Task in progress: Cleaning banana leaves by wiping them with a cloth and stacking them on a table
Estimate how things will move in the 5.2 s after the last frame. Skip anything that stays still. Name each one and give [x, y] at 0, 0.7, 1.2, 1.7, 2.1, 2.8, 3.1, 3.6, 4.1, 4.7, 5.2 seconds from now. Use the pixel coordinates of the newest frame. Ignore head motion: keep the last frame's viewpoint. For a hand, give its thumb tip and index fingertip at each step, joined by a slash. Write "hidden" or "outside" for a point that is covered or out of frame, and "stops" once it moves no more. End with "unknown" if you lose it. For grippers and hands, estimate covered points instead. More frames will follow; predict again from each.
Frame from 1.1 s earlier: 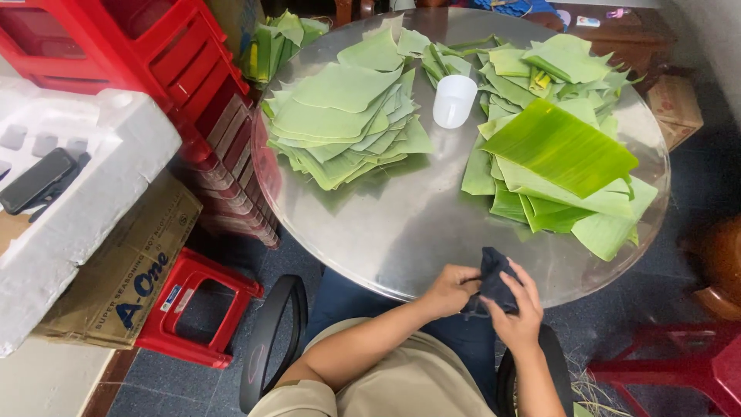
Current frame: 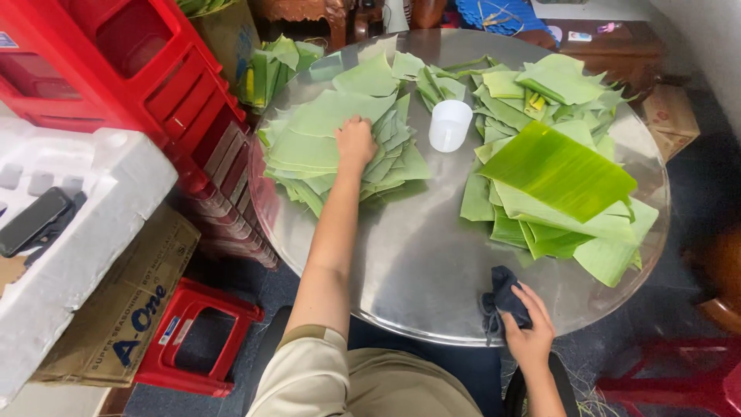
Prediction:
dark cloth: [505, 297] [538, 306] [414, 259] [390, 271] [388, 268] [382, 219] [383, 243] [399, 301] [388, 248] [380, 242] [380, 241]
pale green banana leaf piece: [333, 115] [411, 244] [432, 268] [434, 263] [434, 261] [433, 262] [430, 261] [429, 264] stops
left hand: [363, 139]/[366, 136] [405, 306]/[414, 296] [399, 333]/[405, 331] [387, 312]/[372, 257] [391, 307]/[368, 241] [391, 309]/[367, 236] [374, 275]/[352, 217] [365, 265]/[355, 222] [379, 283]/[354, 222] [373, 283]/[361, 246] [354, 285]/[335, 260]
right hand: [506, 308]/[512, 289] [536, 307]/[555, 293] [417, 278]/[408, 258] [378, 279]/[377, 275] [382, 273]/[375, 267] [376, 216]/[371, 205] [379, 249]/[372, 232] [392, 314]/[381, 311] [387, 240]/[377, 228] [376, 248]/[369, 235] [376, 248]/[369, 236]

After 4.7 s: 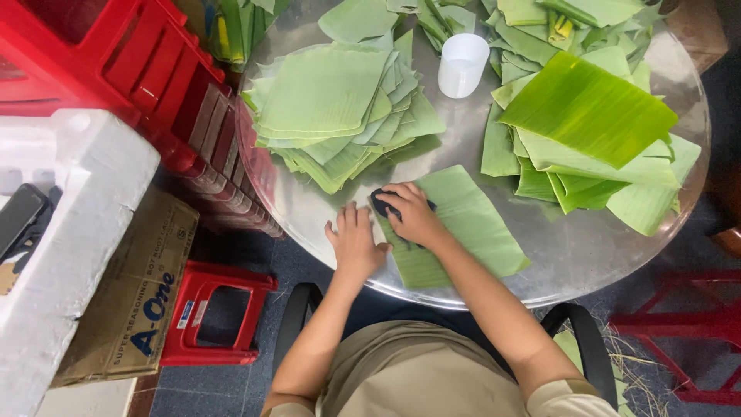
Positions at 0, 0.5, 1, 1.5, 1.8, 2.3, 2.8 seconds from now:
dark cloth: [391, 205] [391, 204] [390, 202] [396, 208] [445, 185] [397, 200] [395, 212]
left hand: [388, 250]/[371, 212] [368, 254]/[345, 229] [249, 262]/[218, 233] [397, 247]/[376, 192] [398, 247]/[372, 189] [396, 249]/[367, 185] [396, 247]/[366, 184]
right hand: [387, 212]/[378, 199] [387, 211]/[378, 199] [389, 211]/[376, 198] [393, 213]/[380, 199] [440, 196]/[432, 178] [398, 210]/[389, 191] [388, 219]/[375, 201]

